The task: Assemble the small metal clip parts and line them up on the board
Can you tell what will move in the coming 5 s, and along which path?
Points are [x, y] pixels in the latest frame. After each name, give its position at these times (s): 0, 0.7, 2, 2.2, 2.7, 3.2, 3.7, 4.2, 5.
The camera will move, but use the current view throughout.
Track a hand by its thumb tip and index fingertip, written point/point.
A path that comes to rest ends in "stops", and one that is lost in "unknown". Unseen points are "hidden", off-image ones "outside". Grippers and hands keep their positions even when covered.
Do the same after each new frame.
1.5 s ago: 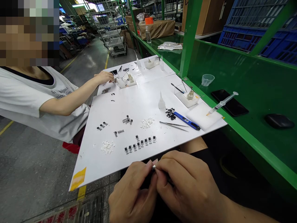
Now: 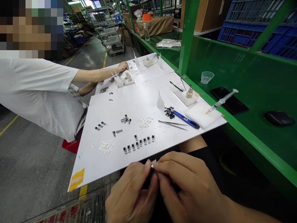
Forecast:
small metal clip with black end: [152, 167] [153, 164] [156, 169] [156, 171] [159, 172] [158, 161] [158, 165] [161, 154] [153, 171]
left hand: [150, 169]/[150, 165] [151, 166]/[151, 160] [152, 168]/[159, 181] [153, 170]/[158, 178] [156, 171]/[160, 177] [155, 166]/[160, 154] [156, 172]/[157, 160] [108, 150]/[111, 147] [137, 168]/[139, 165]
right hand: [166, 174]/[155, 188] [164, 170]/[153, 180] [158, 162]/[159, 170] [160, 163]/[157, 172] [162, 164]/[156, 173] [162, 163]/[160, 162] [154, 166]/[161, 172] [160, 154]/[164, 160] [153, 175]/[156, 175]

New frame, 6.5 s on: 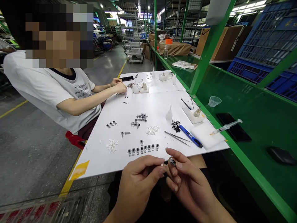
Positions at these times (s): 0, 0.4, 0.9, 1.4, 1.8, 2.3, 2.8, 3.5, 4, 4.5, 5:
small metal clip with black end: [172, 162] [174, 162] [174, 166] [173, 171] [176, 175] [177, 176] [177, 178] [176, 172] [178, 176] [176, 176] [177, 168]
tiny white plastic insert: [162, 165] [167, 167] [167, 166] [170, 173] [174, 176] [174, 176] [176, 178] [173, 172] hidden hidden hidden
left hand: [164, 166]/[164, 163] [167, 170]/[168, 168] [165, 167]/[168, 169] [167, 173]/[171, 174] [173, 177]/[176, 183] [171, 178]/[176, 183] [173, 180]/[177, 185] [171, 172]/[181, 173] [172, 174]/[185, 175] [170, 174]/[181, 177] [171, 170]/[179, 165]
right hand: [175, 164]/[167, 152] [176, 164]/[172, 156] [173, 170]/[175, 165] [172, 178]/[174, 170] [175, 183]/[177, 173] [177, 183]/[178, 173] [176, 185]/[179, 176] [175, 178]/[177, 169] [177, 181]/[177, 170] [175, 179]/[177, 171] [178, 172]/[178, 164]

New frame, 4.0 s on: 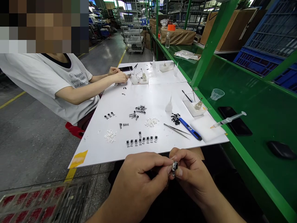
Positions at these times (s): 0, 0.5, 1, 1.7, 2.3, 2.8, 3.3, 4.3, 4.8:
small metal clip with black end: [174, 168] [173, 168] [174, 160] [173, 158] [175, 157] [174, 158] [173, 158] [178, 159] [176, 162]
left hand: [169, 166]/[183, 167] [167, 166]/[178, 169] [168, 162]/[177, 157] [172, 163]/[175, 152] [172, 162]/[174, 155] [170, 162]/[174, 156] [169, 163]/[174, 157] [166, 155]/[182, 151] [173, 158]/[179, 158]
right hand: [173, 172]/[174, 162] [172, 171]/[174, 163] [175, 164]/[175, 157] [175, 160]/[174, 154] [176, 158]/[177, 154] [175, 158]/[176, 153] [174, 159]/[176, 156] [178, 158]/[175, 157] [177, 160]/[172, 160]

